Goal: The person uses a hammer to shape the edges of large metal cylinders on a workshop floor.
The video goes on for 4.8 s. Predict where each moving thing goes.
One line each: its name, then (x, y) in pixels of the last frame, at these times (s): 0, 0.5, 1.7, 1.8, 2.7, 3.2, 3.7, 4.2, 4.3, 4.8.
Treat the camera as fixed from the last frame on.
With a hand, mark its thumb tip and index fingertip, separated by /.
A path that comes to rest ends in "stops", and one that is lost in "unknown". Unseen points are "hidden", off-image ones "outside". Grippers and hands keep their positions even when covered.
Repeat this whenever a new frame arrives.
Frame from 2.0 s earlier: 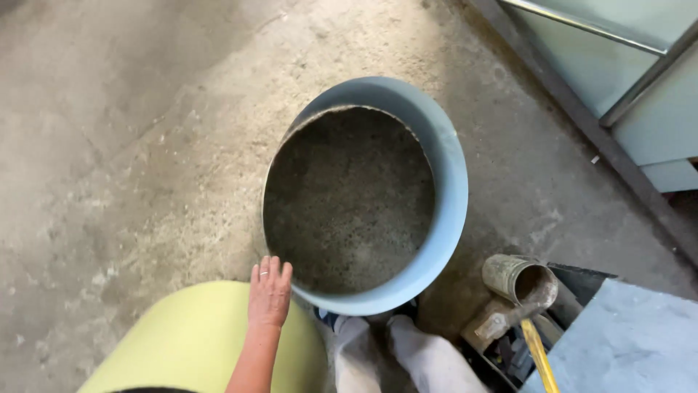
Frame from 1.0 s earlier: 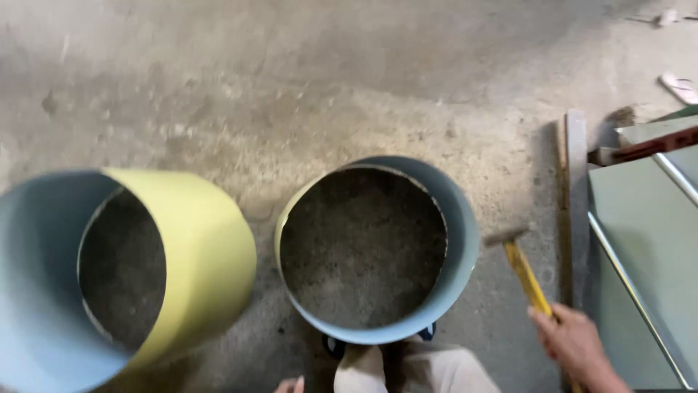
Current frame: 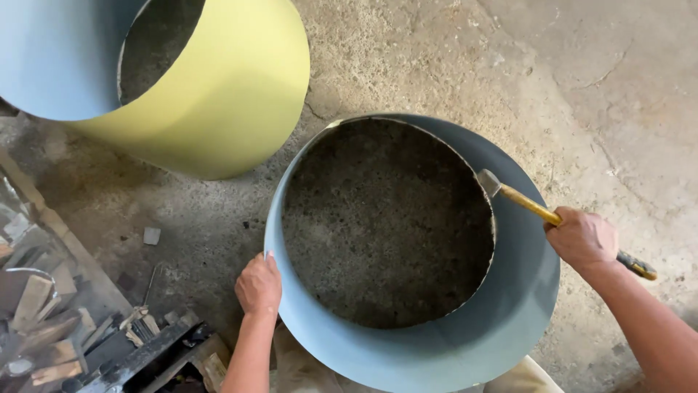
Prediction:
yellow-handled hammer: (545, 214) (567, 211) (374, 159) (372, 158) (377, 160) (380, 161) (374, 164) (372, 167) (365, 170) (373, 171)
yellow sheet-metal cylinder with blue interior: (410, 253) (417, 252) (409, 242) stops
left hand: (273, 255)/(268, 264) (277, 245)/(263, 244) (284, 201)/(287, 196) stops
right hand: (548, 223)/(555, 228) (559, 218)/(577, 232) (367, 169)/(386, 178) (365, 169)/(384, 178) (373, 173)/(390, 180) (371, 174)/(386, 185) (370, 177)/(386, 186) (366, 178)/(380, 189) stops

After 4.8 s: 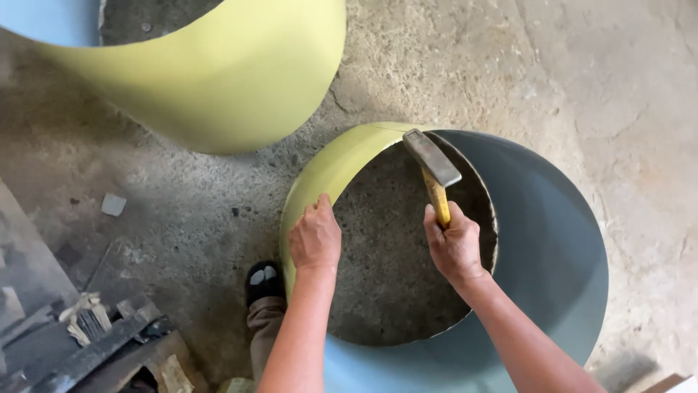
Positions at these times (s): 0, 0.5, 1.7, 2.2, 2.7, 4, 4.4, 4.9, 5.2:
yellow-handled hammer: (437, 199) (419, 194) (410, 207) (417, 202) (403, 216) (389, 207) (386, 220) (398, 219) (398, 222)
left hand: (323, 211)/(326, 205) (323, 210)/(324, 204) (323, 212)/(324, 207) (324, 213)/(326, 208) (323, 212)/(325, 207) (304, 279)/(294, 269) (307, 281)/(297, 269) stops
right hand: (427, 209)/(438, 224) (419, 211)/(430, 221) (409, 218)/(419, 230) (410, 221)/(418, 231) (404, 227)/(414, 237) (388, 217)/(396, 230) (386, 232)/(395, 240) (386, 224)/(395, 239) (387, 224)/(397, 237)

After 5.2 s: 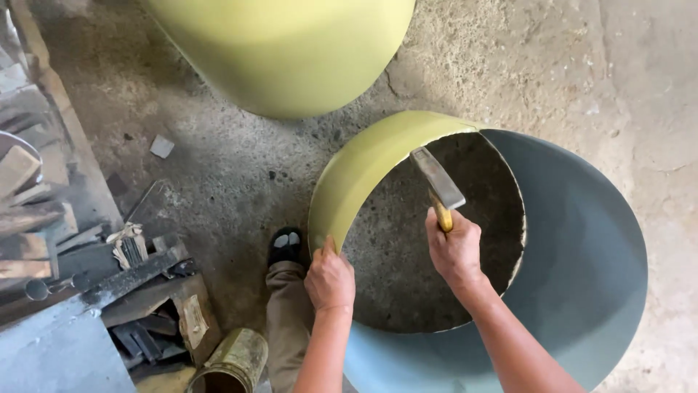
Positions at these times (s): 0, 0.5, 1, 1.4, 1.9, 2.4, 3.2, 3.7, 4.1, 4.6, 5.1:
yellow-handled hammer: (442, 211) (429, 205) (438, 222) (420, 215) (434, 226) (418, 213) (526, 327) (549, 384) (495, 267) (447, 217) (443, 218)
yellow sheet-metal cylinder with blue interior: (476, 262) (478, 265) (476, 264) (477, 267) (477, 263) (479, 261) (483, 277) (470, 300) (454, 271) (469, 257) (467, 257)
left hand: (342, 251)/(331, 235) (339, 249)/(332, 237) (340, 250)/(333, 235) (340, 251)/(333, 237) (342, 251)/(334, 237) (343, 252)/(336, 237) (341, 245)/(337, 243) (329, 265)/(300, 254) (374, 363)/(346, 348) (373, 361)/(342, 335) (378, 353)/(341, 332)
right hand: (430, 211)/(437, 225) (425, 212)/(431, 220) (425, 216)/(429, 229) (418, 221)/(424, 230) (419, 223)/(422, 232) (418, 221)/(423, 229) (523, 347)/(542, 357) outside (499, 288)/(511, 290) (439, 233)/(459, 236) (436, 233)/(456, 236)

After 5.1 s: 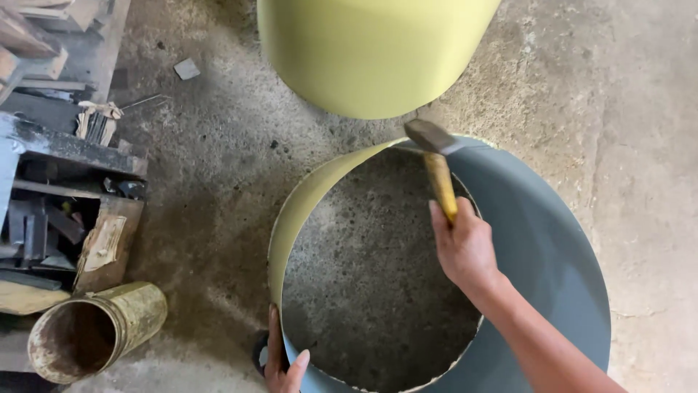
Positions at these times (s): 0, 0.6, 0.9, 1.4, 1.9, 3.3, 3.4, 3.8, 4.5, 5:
yellow-handled hammer: (445, 196) (438, 198) (429, 201) (417, 205) (430, 204) (403, 208) (409, 212) (409, 203) (405, 213) (391, 224)
right hand: (433, 208)/(450, 222) (424, 212)/(445, 228) (418, 216)/(437, 228) (414, 221)/(434, 232) (415, 219)/(434, 232) (403, 221)/(421, 232) (403, 226)/(421, 235) (400, 224)/(419, 234) (394, 228)/(413, 239) (391, 237)/(411, 245)

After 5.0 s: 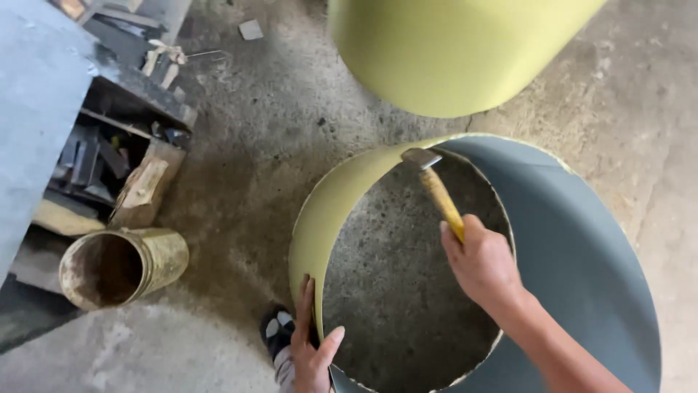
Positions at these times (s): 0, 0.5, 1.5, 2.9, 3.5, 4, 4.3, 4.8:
yellow-handled hammer: (447, 210) (461, 210) (439, 208) (425, 212) (417, 217) (428, 227) (420, 232) (406, 237)
left hand: (338, 322)/(307, 276) (340, 321)/(309, 273) (326, 279)/(312, 264) (327, 280)/(313, 263) (331, 279)/(315, 261) (331, 282)/(315, 264) stops
right hand: (445, 224)/(464, 236) (446, 217)/(462, 235) (438, 225)/(458, 236) (422, 229)/(438, 236) (423, 232)/(438, 236) (418, 240)/(434, 251) (415, 245)/(436, 254) (411, 249)/(426, 252)

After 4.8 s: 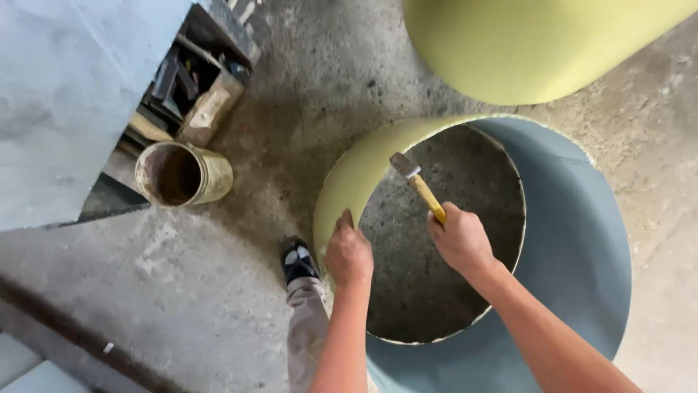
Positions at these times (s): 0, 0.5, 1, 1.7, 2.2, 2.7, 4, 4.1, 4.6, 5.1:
yellow-handled hammer: (430, 200) (434, 207) (418, 223) (419, 228) (413, 242) (516, 276) (624, 235) (617, 235) (602, 375) outside
left hand: (354, 223)/(347, 208) (356, 223)/(349, 206) (356, 222)/(349, 206) (357, 222)/(350, 207) (357, 222)/(351, 208) (390, 210)/(353, 194) (440, 126)/(439, 121) (442, 125)/(441, 120) (373, 234)/(347, 203) unknown
right hand: (431, 210)/(443, 216) (426, 215)/(435, 224) (416, 233)/(424, 237) (412, 242)/(422, 252) (412, 246)/(421, 251) (501, 282)/(505, 295) (601, 227)/(591, 237) (602, 231)/(590, 243) (590, 388)/outside outside

